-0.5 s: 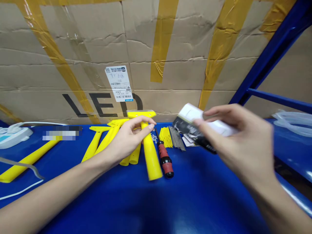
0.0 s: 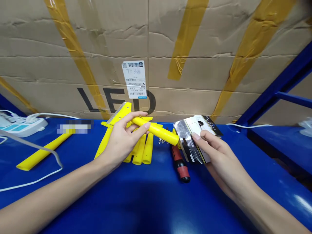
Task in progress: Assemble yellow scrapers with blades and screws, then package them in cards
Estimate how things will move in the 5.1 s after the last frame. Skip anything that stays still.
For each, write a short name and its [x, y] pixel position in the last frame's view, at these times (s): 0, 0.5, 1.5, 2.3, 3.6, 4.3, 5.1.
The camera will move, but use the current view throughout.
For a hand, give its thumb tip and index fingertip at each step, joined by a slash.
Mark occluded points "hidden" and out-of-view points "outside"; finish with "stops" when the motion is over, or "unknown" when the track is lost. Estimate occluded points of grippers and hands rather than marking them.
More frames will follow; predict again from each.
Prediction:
yellow scraper with fitted blade: [146, 126] [141, 127] [170, 127] [160, 130] [60, 130] [30, 141] [47, 143]
black and white packaging card: [193, 140] [189, 136] [205, 131] [196, 134] [130, 96] [77, 119] [78, 126]
left hand: [154, 124]/[148, 114] [158, 129]/[150, 113] [151, 118]/[147, 106] [153, 123]/[152, 116] [118, 128]/[117, 132] [56, 137]/[60, 130] [65, 143]/[61, 135]
right hand: [192, 133]/[195, 144] [183, 144]/[194, 146] [200, 131]/[193, 121] [202, 127]/[190, 117] [131, 97]/[135, 98] [85, 115]/[83, 117] [85, 125]/[85, 123]

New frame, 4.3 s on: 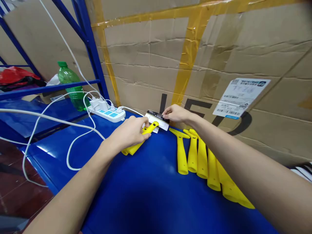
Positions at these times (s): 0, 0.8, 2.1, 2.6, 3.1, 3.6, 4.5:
yellow scraper with fitted blade: [144, 135] [146, 137] [177, 149] stops
black and white packaging card: [158, 120] [153, 125] stops
yellow scraper handle: hidden hidden [226, 138] [262, 161] [264, 165] [263, 166] [250, 153]
left hand: [151, 134]/[149, 127] [150, 140]/[144, 130] [237, 144]/[230, 129] [274, 172]/[269, 157] [286, 179]/[273, 163] [284, 179]/[272, 163] [261, 163]/[252, 150]
right hand: [164, 118]/[162, 119] [160, 127]/[157, 124] outside/[311, 169] outside outside outside outside

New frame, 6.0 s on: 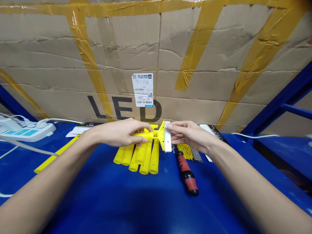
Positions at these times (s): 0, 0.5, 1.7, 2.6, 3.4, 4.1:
yellow blade clamp plate: hidden hidden [188, 132] [177, 129] [166, 135] [160, 135]
left hand: [146, 140]/[151, 133] [150, 142]/[153, 134] [151, 142]/[154, 135] [151, 141]/[155, 133] [155, 141]/[157, 134] [157, 139]/[141, 139]
right hand: [165, 126]/[164, 129] [191, 145]/[186, 138] [191, 133]/[191, 130] [176, 129]/[177, 122] [166, 140]/[167, 134] [170, 141]/[168, 136]

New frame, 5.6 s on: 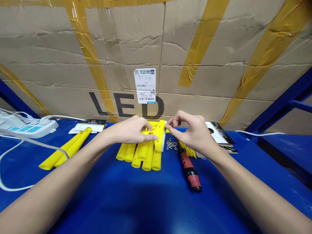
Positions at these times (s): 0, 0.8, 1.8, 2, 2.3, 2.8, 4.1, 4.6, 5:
yellow scraper handle: [142, 135] [137, 134] [137, 134] [136, 132] [135, 132] [137, 135] [154, 134] [151, 153] [140, 148]
metal scraper blade: [164, 136] [159, 135] [160, 134] [159, 128] [158, 127] [160, 130] [181, 132] [179, 126] [164, 123]
yellow blade clamp plate: [159, 135] [155, 134] [155, 134] [155, 130] [154, 130] [156, 133] [176, 131] [176, 128] [161, 124]
left hand: [158, 139]/[142, 138] [152, 138]/[139, 139] [153, 138]/[139, 138] [152, 137]/[138, 137] [153, 135]/[138, 139] [156, 136]/[141, 141] [159, 137]/[181, 140] [174, 141]/[170, 128] [158, 135]/[158, 122]
right hand: [170, 125]/[176, 129] [173, 140]/[176, 140] [165, 135]/[175, 138] [159, 137]/[162, 147] [158, 140]/[161, 147] [161, 151]/[167, 156] [173, 132]/[176, 131] [186, 136]/[183, 134] [181, 145]/[177, 146]

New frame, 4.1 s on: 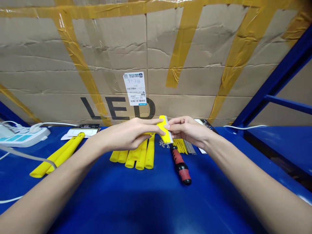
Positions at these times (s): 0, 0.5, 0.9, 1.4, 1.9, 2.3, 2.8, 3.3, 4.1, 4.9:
yellow scraper handle: [144, 133] [141, 151] [132, 148] [129, 146] stops
metal scraper blade: [169, 129] [167, 124] [154, 123] [149, 122] stops
yellow blade clamp plate: [165, 129] [163, 126] [151, 124] [147, 124] stops
left hand: [149, 136]/[169, 137] [162, 138]/[159, 127] [148, 134]/[148, 122] [144, 132]/[144, 122] stops
right hand: [162, 130]/[165, 129] [176, 134]/[173, 132] [172, 142]/[168, 144] [169, 137]/[164, 138] [167, 137]/[162, 140] [166, 137]/[163, 140] [164, 137]/[162, 139] [166, 136]/[164, 138] [168, 134]/[165, 137] [166, 134]/[163, 135]

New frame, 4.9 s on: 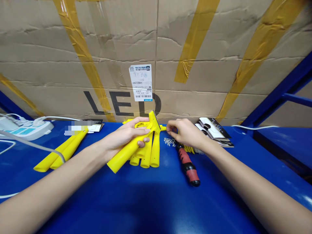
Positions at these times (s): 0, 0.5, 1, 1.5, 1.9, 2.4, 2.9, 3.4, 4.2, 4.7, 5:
metal scraper blade: [157, 120] [159, 118] [159, 118] [159, 116] [162, 117] [162, 118] [163, 117] [159, 119] [157, 120] [158, 121] [163, 123]
yellow blade clamp plate: [154, 122] [156, 121] [157, 120] [156, 120] [159, 120] [160, 122] [161, 121] [156, 122] [154, 123] [155, 123] [160, 127]
right hand: [172, 131]/[169, 133] [168, 128]/[167, 129] [168, 128]/[168, 129] [167, 127]/[168, 127] [166, 130]/[166, 119] [165, 132]/[165, 120] [166, 131]/[165, 120] [173, 130]/[175, 128] [171, 136]/[168, 137] [171, 128]/[168, 129] [167, 123]/[165, 122]

